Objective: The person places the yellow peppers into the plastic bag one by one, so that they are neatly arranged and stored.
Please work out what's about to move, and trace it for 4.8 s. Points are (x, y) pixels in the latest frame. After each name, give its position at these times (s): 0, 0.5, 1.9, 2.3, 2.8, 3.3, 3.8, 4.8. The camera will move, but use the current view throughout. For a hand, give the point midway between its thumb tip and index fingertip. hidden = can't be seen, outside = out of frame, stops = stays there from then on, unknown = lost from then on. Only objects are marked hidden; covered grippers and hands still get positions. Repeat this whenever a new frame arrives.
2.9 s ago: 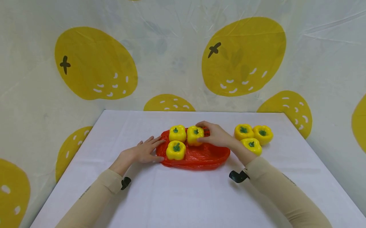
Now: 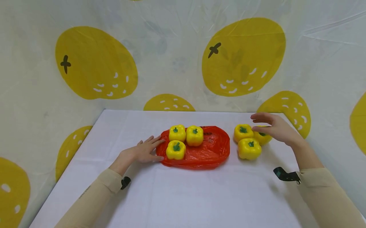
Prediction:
yellow bell pepper: (262, 136) (262, 136) (262, 136) (262, 136) (263, 135) (263, 134) (264, 132) (265, 122)
right hand: (256, 123) (268, 124) (266, 133) (267, 134) (266, 133) (266, 133) (270, 130) (271, 121)

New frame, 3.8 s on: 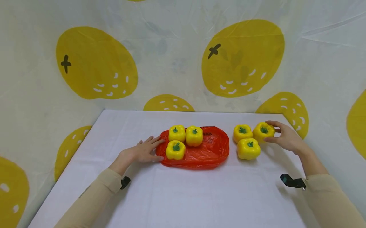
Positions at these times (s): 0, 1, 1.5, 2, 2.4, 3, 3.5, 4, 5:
yellow bell pepper: (264, 132) (264, 121) (255, 119) (245, 122) (237, 126) (222, 135) (214, 142) (207, 146) (197, 152)
right hand: (269, 131) (270, 121) (262, 120) (250, 121) (241, 125) (227, 135) (218, 143) (211, 146) (201, 153)

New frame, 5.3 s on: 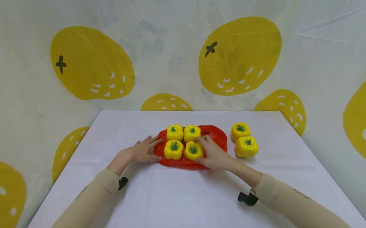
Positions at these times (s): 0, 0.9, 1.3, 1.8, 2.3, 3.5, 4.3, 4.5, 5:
yellow bell pepper: (246, 147) (246, 147) (246, 147) (246, 147) (246, 147) (247, 147) (245, 142) (244, 139) (239, 132)
right hand: (198, 151) (201, 150) (211, 146) (224, 143) (243, 136) (251, 146) (250, 141) (249, 138) (244, 131)

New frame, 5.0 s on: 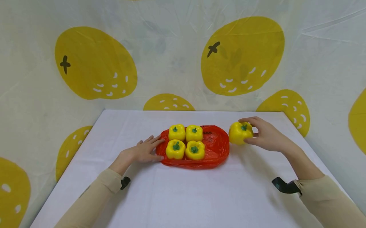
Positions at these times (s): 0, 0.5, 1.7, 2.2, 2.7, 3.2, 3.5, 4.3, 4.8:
yellow bell pepper: (241, 132) (230, 130) (213, 134) stops
right hand: (246, 132) (236, 128) (217, 132) (216, 135) (220, 133) (231, 130) (238, 128) (251, 128) (250, 129)

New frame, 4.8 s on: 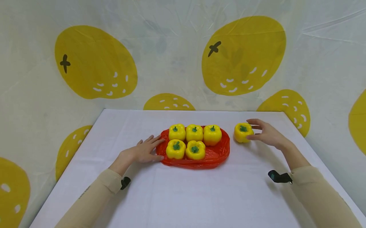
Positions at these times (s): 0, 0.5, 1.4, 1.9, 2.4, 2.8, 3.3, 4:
yellow bell pepper: (243, 132) (244, 132) (244, 133) (243, 132) (241, 134) (239, 136) (234, 140) (222, 144)
right hand: (250, 129) (249, 130) (249, 129) (247, 130) (246, 131) (243, 134) (238, 138) (227, 142)

